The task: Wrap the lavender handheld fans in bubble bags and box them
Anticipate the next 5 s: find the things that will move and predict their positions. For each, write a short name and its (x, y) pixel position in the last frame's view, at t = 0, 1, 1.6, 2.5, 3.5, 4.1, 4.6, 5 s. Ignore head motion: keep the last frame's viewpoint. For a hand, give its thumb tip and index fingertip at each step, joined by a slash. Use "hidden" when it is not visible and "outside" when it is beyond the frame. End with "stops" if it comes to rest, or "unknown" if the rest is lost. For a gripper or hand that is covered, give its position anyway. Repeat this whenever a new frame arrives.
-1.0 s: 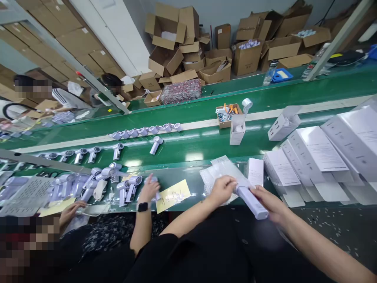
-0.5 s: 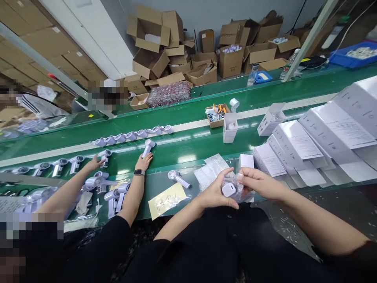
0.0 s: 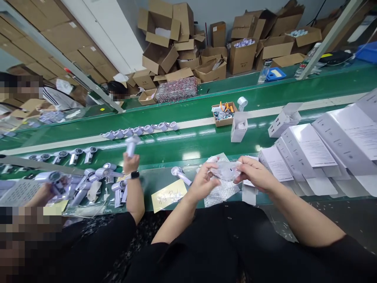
lavender handheld fan: (226, 171) (218, 158) (225, 163) (220, 128) hidden hidden hidden hidden
clear bubble bag: (224, 171) (212, 159) (223, 160) (221, 127) hidden hidden hidden hidden
white product box: (250, 189) (232, 175) (230, 170) (219, 124) (249, 124) stops
lavender handheld fan: (181, 175) (181, 175) (181, 175) (181, 172) (259, 191) (256, 193) (262, 193) (256, 193)
clear bubble bag: hidden hidden hidden (231, 169) (231, 169) (238, 159) (243, 159) (248, 185)
right hand: (234, 167)/(236, 171) (230, 163)/(225, 159) (226, 180)/(226, 166) (221, 137)/(224, 122) (258, 188)/(258, 183) (251, 188)/(250, 183) (253, 182)/(255, 180) (253, 188)/(256, 190)

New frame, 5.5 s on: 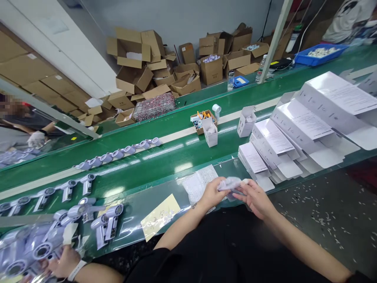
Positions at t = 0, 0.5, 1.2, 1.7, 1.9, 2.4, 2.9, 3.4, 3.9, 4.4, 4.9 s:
lavender handheld fan: (230, 185) (201, 174) (218, 155) (220, 162) (217, 162) (192, 137) hidden hidden hidden hidden hidden
clear bubble bag: (230, 185) (199, 173) (217, 153) (217, 162) (215, 162) (191, 136) hidden hidden hidden hidden hidden
white product box: (254, 162) (240, 171) (223, 165) (222, 163) (219, 161) (192, 136) (190, 145) stops
lavender handheld fan: hidden hidden hidden hidden hidden hidden hidden (152, 208) (166, 197) (217, 182) (236, 194)
clear bubble bag: hidden hidden hidden hidden hidden (215, 187) (215, 187) (212, 186) (209, 186) (211, 187) (205, 184)
left hand: (230, 192)/(228, 182) (189, 171)/(188, 171) (216, 157)/(212, 154) (226, 174)/(223, 162) (226, 174)/(219, 160) (224, 210)/(217, 193) (215, 208)/(211, 194) (200, 200)/(196, 196) (173, 203)/(170, 207) (215, 203)/(214, 200) (211, 203)/(212, 204)
right hand: (244, 183)/(243, 184) (244, 186)/(248, 184) (220, 172)/(222, 164) (222, 173)/(223, 163) (220, 172)/(220, 162) (197, 142)/(194, 134) (204, 159)/(202, 154) (215, 209)/(209, 191) (207, 200)/(207, 192) (214, 179)/(214, 181) (236, 192)/(236, 187)

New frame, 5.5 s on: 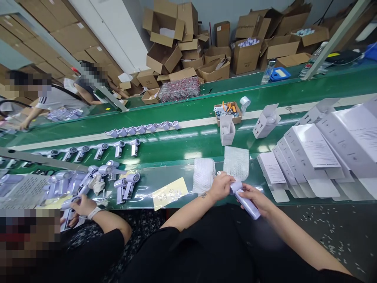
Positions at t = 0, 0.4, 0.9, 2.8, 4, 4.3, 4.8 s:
lavender handheld fan: (244, 198) (249, 196) (249, 196) (223, 158) (230, 169) (225, 148) (214, 131)
clear bubble bag: (236, 164) (230, 158) (235, 169) (220, 156) (226, 169) (223, 148) (214, 130)
white product box: (272, 171) (272, 171) (272, 171) (227, 175) (232, 167) (226, 146) (212, 130)
left hand: (231, 181)/(233, 182) (237, 192)/(239, 191) (240, 188)/(241, 188) (210, 155)/(206, 153) (232, 178)/(231, 172) (228, 177)/(223, 169) (204, 191)/(199, 182)
right hand: (239, 193)/(238, 186) (244, 189)/(244, 178) (245, 185)/(246, 184) (230, 176)/(231, 163) (229, 178)/(232, 165) (226, 154)/(228, 141) (217, 136)/(218, 125)

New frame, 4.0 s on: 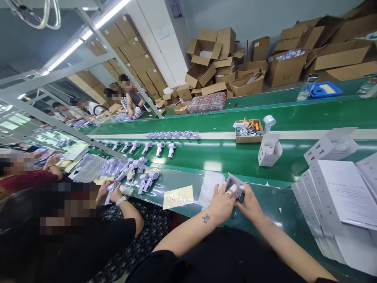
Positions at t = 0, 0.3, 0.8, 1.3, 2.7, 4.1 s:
lavender handheld fan: (235, 189) (234, 167) (228, 146) hidden hidden hidden
clear bubble bag: (234, 189) (234, 165) (227, 145) hidden hidden hidden
white product box: (236, 189) (233, 165) (224, 146) (230, 152) stops
clear bubble bag: hidden hidden (213, 191) (214, 193) (221, 197) (216, 195)
left hand: (234, 200)/(236, 193) (229, 198)/(227, 188) (207, 204)/(205, 193) (207, 199)/(201, 191) (217, 201)/(218, 199) (213, 212)/(213, 207)
right hand: (234, 199)/(239, 186) (234, 173)/(238, 160) (230, 152)/(233, 141) (220, 204)/(221, 197) (230, 208)/(232, 202) (223, 216)/(223, 206)

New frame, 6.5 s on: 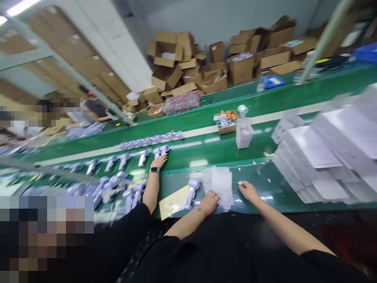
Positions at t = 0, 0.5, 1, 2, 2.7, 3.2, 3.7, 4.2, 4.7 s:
lavender handheld fan: (192, 192) (190, 193) (214, 179) (259, 207) (261, 206) (255, 196) (252, 181) (224, 171) (230, 164)
clear bubble bag: (221, 187) (221, 187) (212, 183) (233, 170) (233, 173) (248, 192) (248, 181) (219, 167) (225, 161)
white product box: hidden hidden hidden (289, 171) (289, 171) (289, 171) (289, 171) (300, 161) (236, 171)
right hand: (238, 185)/(236, 185) (184, 188)/(187, 189) (211, 179)/(213, 174) (252, 199)/(248, 187) (254, 193)/(254, 187) (258, 193)/(259, 194) (264, 177)/(263, 181) (301, 177)/(297, 173) (245, 184)/(243, 174)

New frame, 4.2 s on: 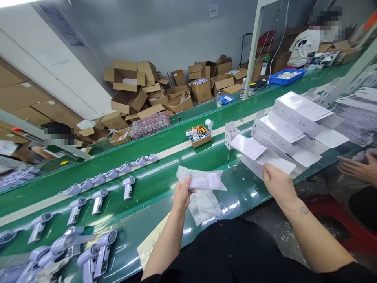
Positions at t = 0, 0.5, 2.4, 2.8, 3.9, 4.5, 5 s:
lavender handheld fan: (204, 182) (208, 174) hidden hidden hidden hidden hidden
clear bubble bag: (200, 180) (205, 173) hidden hidden hidden hidden hidden
white product box: (259, 156) (216, 179) (211, 151) stops
clear bubble bag: (206, 205) (206, 205) (199, 197) (201, 200) (213, 203) (210, 211) (209, 218)
left hand: (191, 176)/(191, 176) (200, 171)/(198, 171) (203, 212)/(205, 210) (197, 209)/(199, 204) (207, 232)/(210, 223) (204, 243)/(206, 235) (203, 251)/(204, 244)
right hand: (263, 169)/(260, 166) (226, 188)/(223, 180) (210, 203)/(210, 203) (210, 206)/(212, 203) (208, 190)/(208, 186) (205, 192)/(205, 188) (205, 198)/(207, 194)

